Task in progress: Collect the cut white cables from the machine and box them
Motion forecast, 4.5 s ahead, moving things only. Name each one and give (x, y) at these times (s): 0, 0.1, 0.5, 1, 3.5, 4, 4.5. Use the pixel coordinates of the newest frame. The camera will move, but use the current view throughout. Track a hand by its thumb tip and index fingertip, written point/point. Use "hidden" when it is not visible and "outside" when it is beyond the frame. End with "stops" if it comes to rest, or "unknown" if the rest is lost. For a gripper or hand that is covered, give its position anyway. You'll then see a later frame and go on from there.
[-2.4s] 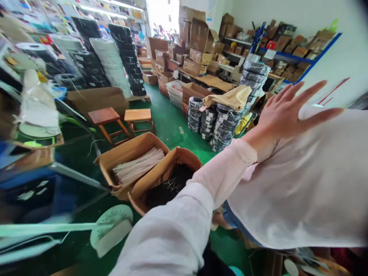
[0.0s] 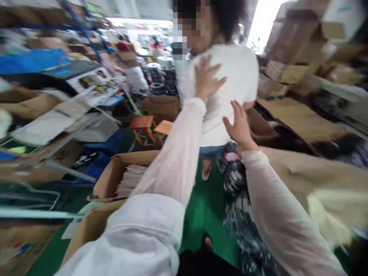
bundle of cut white cables: hidden hidden hidden (98, 86) (103, 89) (138, 91) (139, 96)
left hand: (226, 71)/(217, 66) (202, 70)/(207, 75) (165, 163)/(167, 162) (126, 116)/(121, 115) (97, 96)/(93, 95) (147, 91)/(147, 91) (139, 93)/(142, 97)
right hand: (223, 113)/(229, 96) (210, 95)/(215, 78) unknown

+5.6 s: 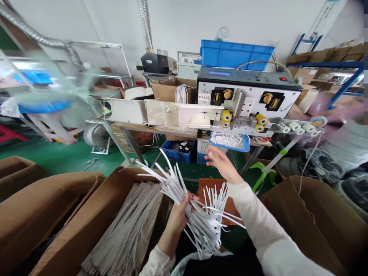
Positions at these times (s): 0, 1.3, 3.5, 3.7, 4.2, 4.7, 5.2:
bundle of cut white cables: (190, 209) hidden hidden hidden hidden (119, 230) (174, 214)
single white cable: hidden hidden (202, 180) (196, 175) (179, 162) (154, 211) (207, 197)
right hand: (209, 156)/(207, 152) (207, 186)/(205, 185) unknown

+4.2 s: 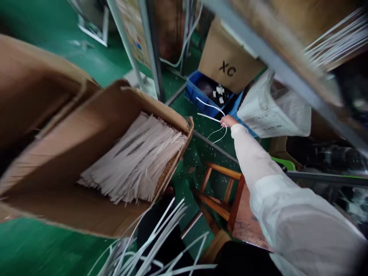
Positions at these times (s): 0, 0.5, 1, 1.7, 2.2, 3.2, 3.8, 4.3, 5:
single white cable: (217, 121) outside hidden hidden hidden hidden hidden hidden hidden
right hand: (221, 120)/(219, 124) outside unknown

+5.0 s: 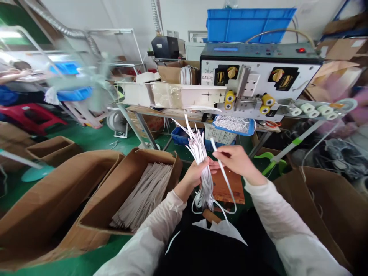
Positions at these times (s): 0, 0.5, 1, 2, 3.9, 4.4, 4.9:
bundle of cut white cables: (203, 169) (212, 149) (219, 105) (201, 133) (209, 189) stops
left hand: (210, 158)/(212, 162) (226, 128)/(220, 138) (240, 73)/(233, 86) (193, 110)/(197, 120) (195, 171)/(194, 176) stops
right hand: (217, 155)/(220, 161) (213, 158)/(209, 147) (211, 167)/(207, 165) (257, 189)/(250, 182) (261, 228)/(259, 230) (258, 228)/(257, 230) (258, 227)/(256, 229)

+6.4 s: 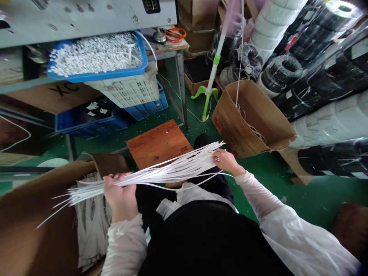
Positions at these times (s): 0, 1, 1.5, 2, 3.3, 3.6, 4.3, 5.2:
bundle of cut white cables: (144, 176) (115, 97) (173, 38) outside (153, 205) (151, 185) (136, 185) outside
left hand: (108, 173)/(112, 178) (51, 40)/(95, 79) unknown
right hand: (216, 159)/(214, 160) (155, 151)/(151, 100) (170, 133)/(172, 129) (152, 137)/(157, 137) (185, 159)/(185, 161) (137, 150)/(145, 150) (142, 159)/(141, 161) (91, 183)/(100, 170)

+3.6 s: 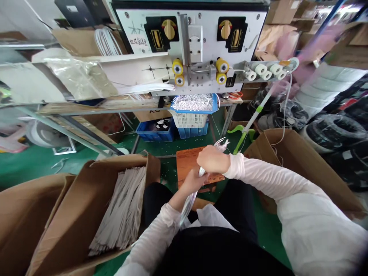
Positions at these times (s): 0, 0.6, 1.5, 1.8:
bundle of cut white cables: (195, 188) (188, 182) (177, 92) (194, 89)
left hand: (213, 175)/(209, 173) (197, 173)/(195, 177) (184, 72)/(179, 76) (186, 56)/(196, 62)
right hand: (196, 158)/(202, 159) (196, 165)/(196, 167) (165, 169)/(169, 163) (187, 155)/(188, 156)

